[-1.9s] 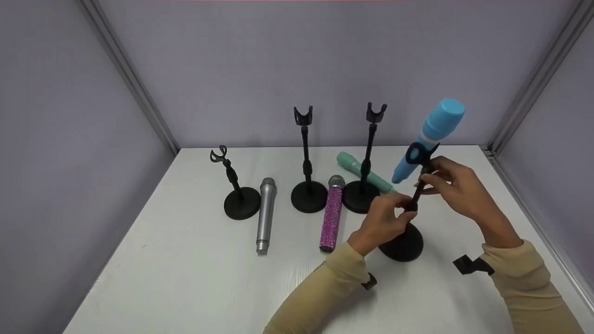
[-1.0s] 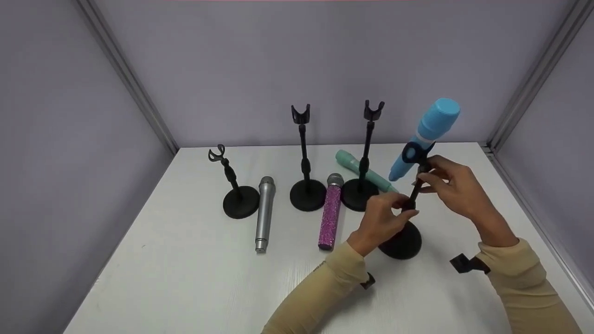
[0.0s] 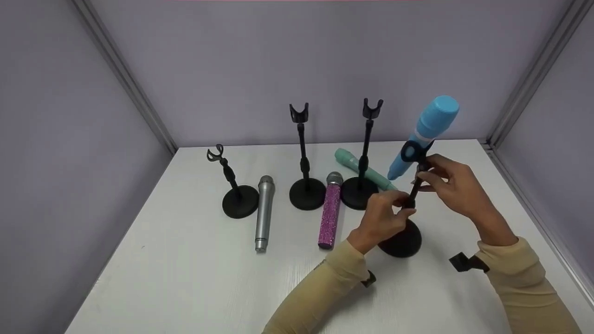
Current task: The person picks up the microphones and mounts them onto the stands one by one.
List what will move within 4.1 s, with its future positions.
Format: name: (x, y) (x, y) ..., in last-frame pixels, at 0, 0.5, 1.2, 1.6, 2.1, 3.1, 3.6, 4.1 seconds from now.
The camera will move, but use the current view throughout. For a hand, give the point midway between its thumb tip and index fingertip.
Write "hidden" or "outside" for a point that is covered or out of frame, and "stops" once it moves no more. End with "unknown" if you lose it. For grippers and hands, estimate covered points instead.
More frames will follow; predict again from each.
black microphone stand with ring clip: (409, 201) (409, 202) (409, 203) (409, 204) (410, 204) (412, 204) (419, 203) (426, 201)
blue microphone: (425, 135) (426, 135) (427, 134) (426, 134) (427, 134) (430, 134) (437, 132) (446, 130)
left hand: (413, 204) (414, 204) (397, 217) (392, 226) (391, 232) (389, 234) (395, 233) (402, 231)
right hand: (416, 171) (416, 171) (416, 197) (412, 209) (406, 224) (407, 234) (412, 232) (421, 231)

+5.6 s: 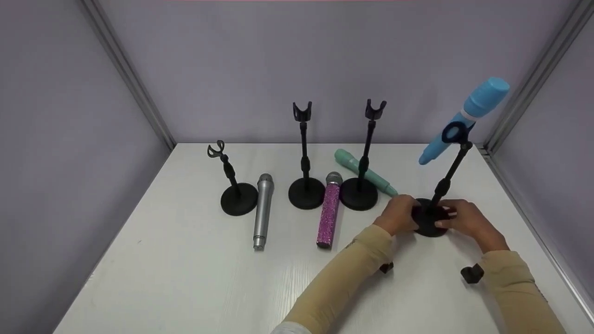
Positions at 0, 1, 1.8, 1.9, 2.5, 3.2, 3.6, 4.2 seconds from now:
black microphone stand with ring clip: (444, 186) (455, 176) stops
blue microphone: (465, 119) (477, 110) stops
left hand: (419, 218) (428, 209) (429, 208) (427, 207) (389, 211) (348, 208) (341, 205) (331, 199)
right hand: (436, 215) (447, 204) (447, 203) (448, 204) (436, 210) (418, 203) (409, 193) (387, 174)

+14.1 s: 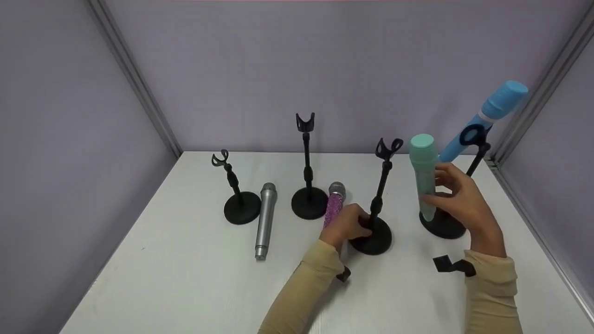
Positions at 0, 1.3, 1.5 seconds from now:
mint green microphone: (425, 175) (434, 159) (433, 150)
right hand: (422, 181) (425, 162) (426, 152)

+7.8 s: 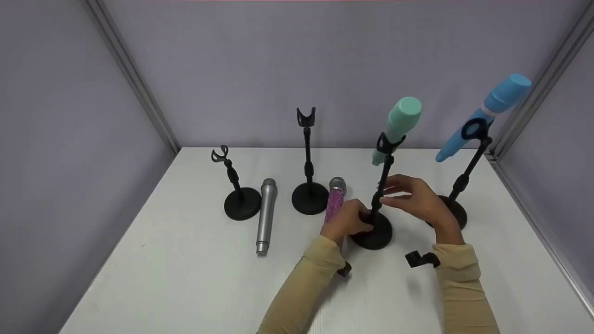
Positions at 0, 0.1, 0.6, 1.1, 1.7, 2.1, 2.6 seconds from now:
mint green microphone: (395, 130) (395, 130) (395, 130) (395, 130) (395, 130) (395, 130) (392, 145)

